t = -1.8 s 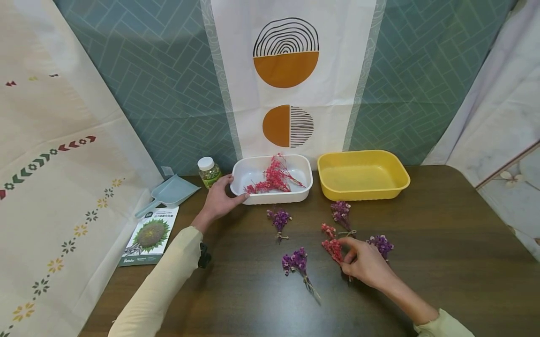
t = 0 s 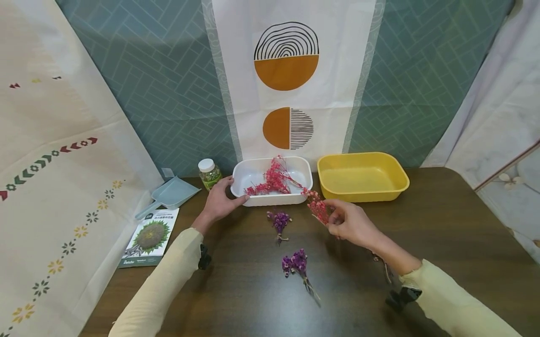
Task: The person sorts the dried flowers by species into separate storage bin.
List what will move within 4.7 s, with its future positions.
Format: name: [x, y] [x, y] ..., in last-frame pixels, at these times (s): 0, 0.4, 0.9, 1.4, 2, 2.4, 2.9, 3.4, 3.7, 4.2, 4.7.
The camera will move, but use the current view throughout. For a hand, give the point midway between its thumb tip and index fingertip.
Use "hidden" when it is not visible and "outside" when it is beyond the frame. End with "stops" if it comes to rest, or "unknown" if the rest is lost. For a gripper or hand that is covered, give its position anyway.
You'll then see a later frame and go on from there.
red dried flower bunch: [318, 208] [310, 198] [299, 190] [289, 182] [277, 175] [275, 175] [277, 182] hidden hidden hidden hidden
right hand: [323, 215] [314, 204] [302, 194] [294, 186] [283, 178] [279, 178] [280, 180] [302, 178] [321, 182] [348, 190] [359, 193]

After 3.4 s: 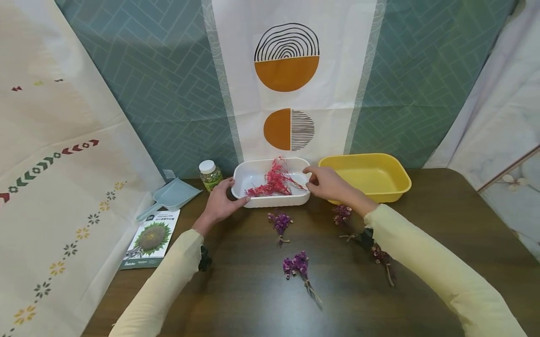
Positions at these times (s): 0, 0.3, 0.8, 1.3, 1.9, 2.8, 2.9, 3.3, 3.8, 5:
left hand: [239, 190] [238, 190] [239, 190] [239, 190] [234, 188] [265, 223] [266, 223] [270, 224] [278, 224] [280, 225]
right hand: [303, 179] [322, 183] [349, 192] [360, 194] [380, 186] [396, 178] stops

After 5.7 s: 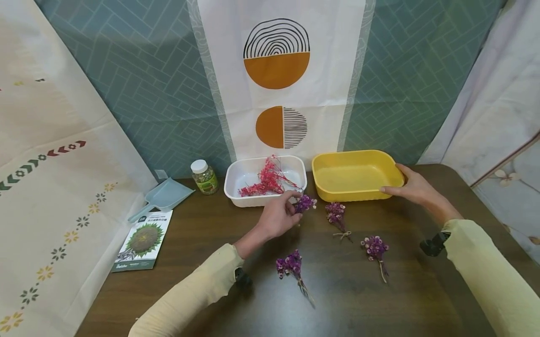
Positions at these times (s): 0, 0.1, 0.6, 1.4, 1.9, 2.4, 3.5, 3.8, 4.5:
purple dried flower bunch: [304, 205] [308, 201] [324, 185] [338, 167] [340, 166] [336, 179] stops
left hand: [299, 206] [304, 203] [320, 187] [332, 170] [334, 169] [329, 179] [337, 215] [337, 215] [334, 218]

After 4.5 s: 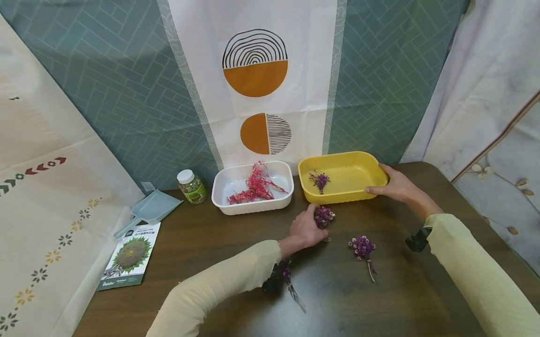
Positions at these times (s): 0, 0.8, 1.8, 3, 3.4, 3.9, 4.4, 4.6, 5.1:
purple dried flower bunch: [323, 218] [322, 216] [335, 177] [336, 165] [344, 179] stops
left hand: [321, 220] [321, 217] [333, 177] [331, 166] [330, 169] [327, 177] [309, 201] [304, 209] [290, 232]

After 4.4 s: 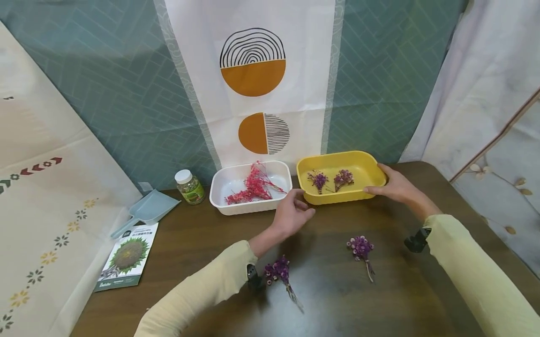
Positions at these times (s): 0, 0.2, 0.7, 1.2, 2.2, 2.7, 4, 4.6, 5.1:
purple dried flower bunch: [279, 272] [279, 272] [279, 272] [280, 270] [289, 269] [289, 269] [288, 260] [295, 245] [302, 224]
left hand: [307, 201] [303, 209] [288, 233] [279, 261] [283, 272] [284, 269] [285, 262] [291, 246] [299, 224]

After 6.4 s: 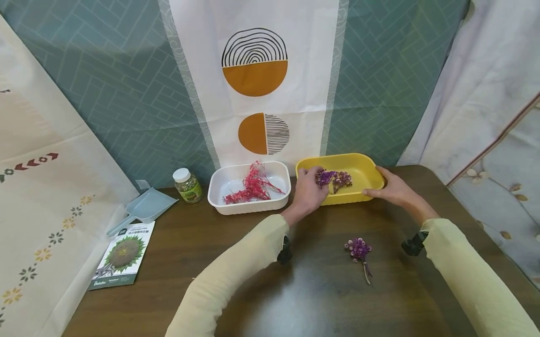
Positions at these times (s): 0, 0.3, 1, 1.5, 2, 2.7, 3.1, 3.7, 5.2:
purple dried flower bunch: [325, 179] [328, 175] [334, 173] [329, 180] stops
purple dried flower bunch: [359, 250] [359, 250] [359, 250] [359, 250] [359, 250] [360, 251] [361, 251] [362, 250] [350, 242]
left hand: [323, 178] [324, 175] [330, 172] [329, 175] [343, 226] [360, 251] [365, 251] [364, 251] [349, 244]

